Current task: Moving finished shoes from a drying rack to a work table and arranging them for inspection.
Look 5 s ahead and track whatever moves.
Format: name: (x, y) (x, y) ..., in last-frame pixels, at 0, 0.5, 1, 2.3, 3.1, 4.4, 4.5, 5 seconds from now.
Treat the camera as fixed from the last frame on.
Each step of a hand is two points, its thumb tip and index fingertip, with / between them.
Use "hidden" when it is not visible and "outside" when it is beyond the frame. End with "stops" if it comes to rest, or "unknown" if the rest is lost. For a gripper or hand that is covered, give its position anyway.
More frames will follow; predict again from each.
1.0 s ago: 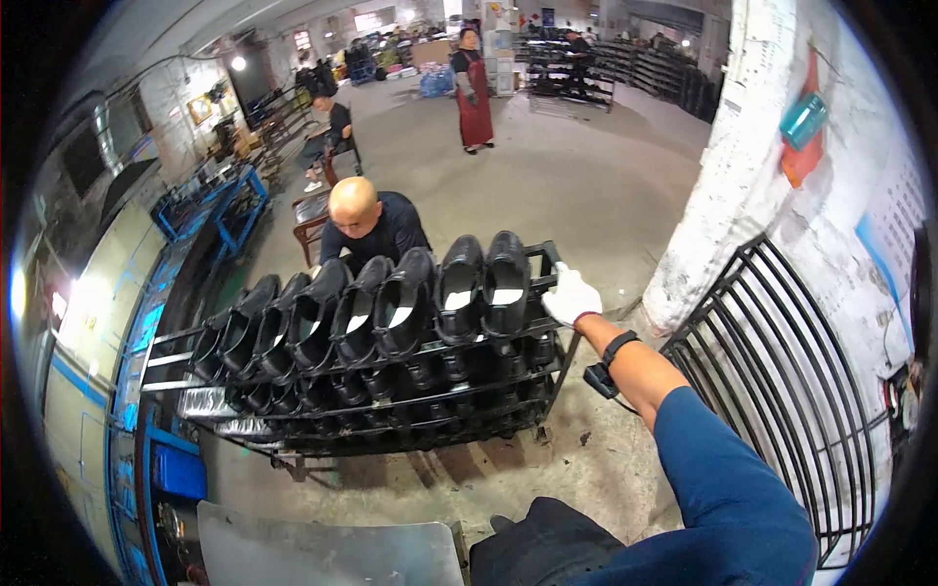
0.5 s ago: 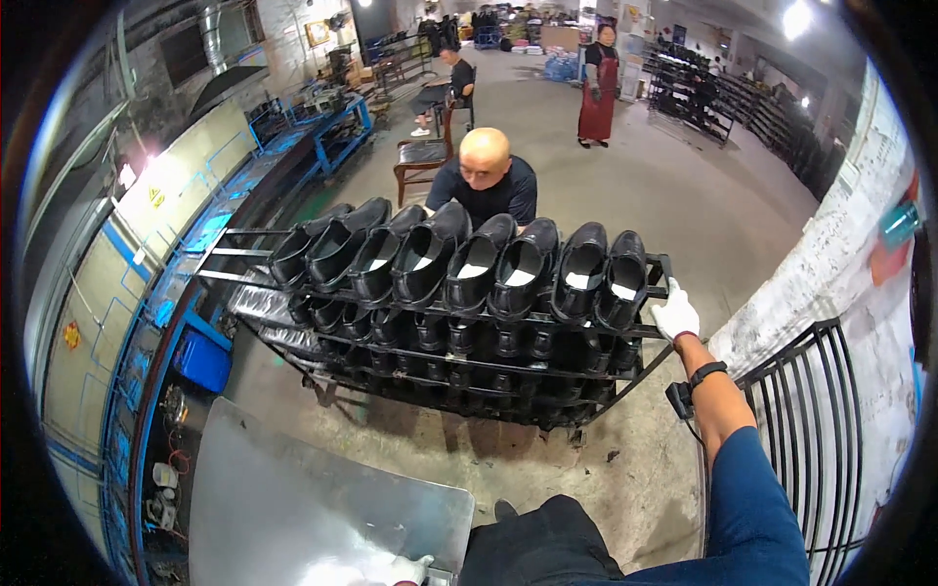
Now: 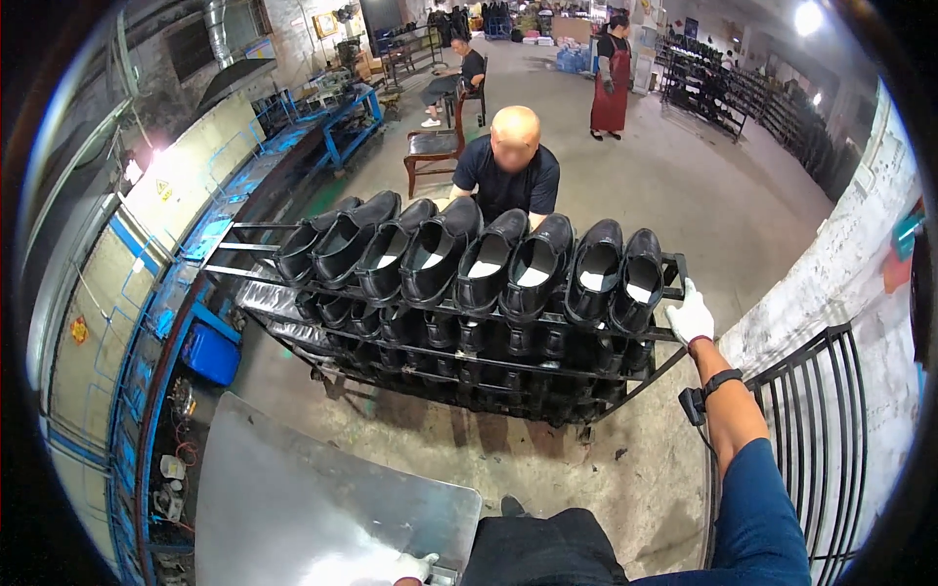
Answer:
black metal rack of loafers: (451, 319) (459, 322) (480, 321) (463, 316) (487, 335) (506, 371) (522, 395) (562, 468)
left hand: (434, 559)/(412, 559) (434, 555)/(406, 559) (431, 551)/(406, 560) (425, 520)/(418, 531) (384, 266)/(401, 261) (405, 211)/(421, 215) (412, 219)/(428, 223) (380, 216)/(392, 219)
right hand: (671, 308)/(689, 279) (674, 303)/(690, 282) (675, 324)/(668, 328) (694, 345)/(683, 352) (683, 435)/(671, 435) outside outside unknown

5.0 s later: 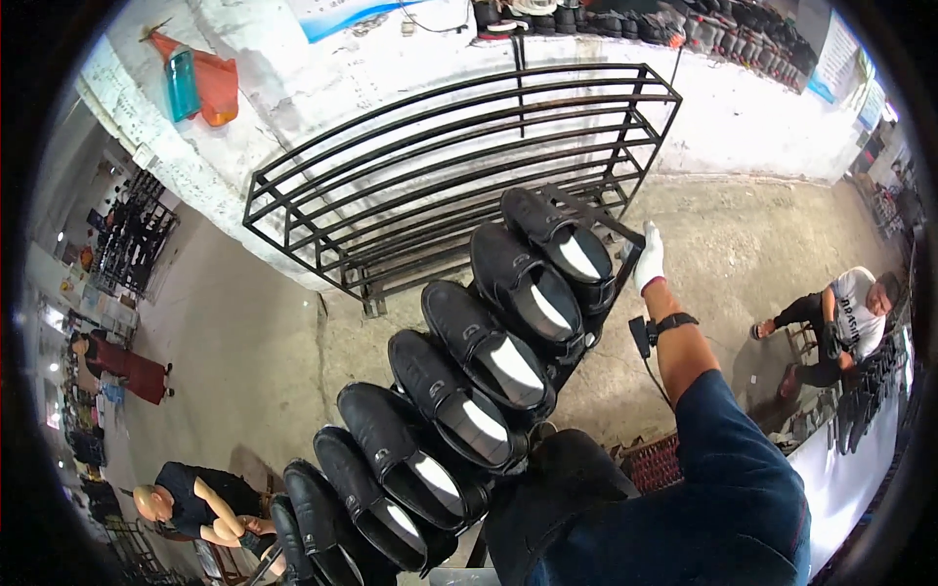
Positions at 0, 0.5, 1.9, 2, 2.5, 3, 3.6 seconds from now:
black metal rack of loafers: (447, 418) (483, 366) (607, 250) (606, 251) (618, 269) (650, 274) (676, 250)
left hand: outside (313, 575)/(310, 577) (270, 420)/(244, 424) (267, 440)/(254, 451) (278, 453)/(271, 444) (332, 388)/(331, 386) (466, 311)/(439, 298)
right hand: (643, 219)/(628, 235) (691, 202)/(672, 209) (655, 290)/(613, 269) (657, 293)/(623, 271) (684, 313)/(660, 312) (688, 293)/(670, 266) (645, 292)/(644, 293)

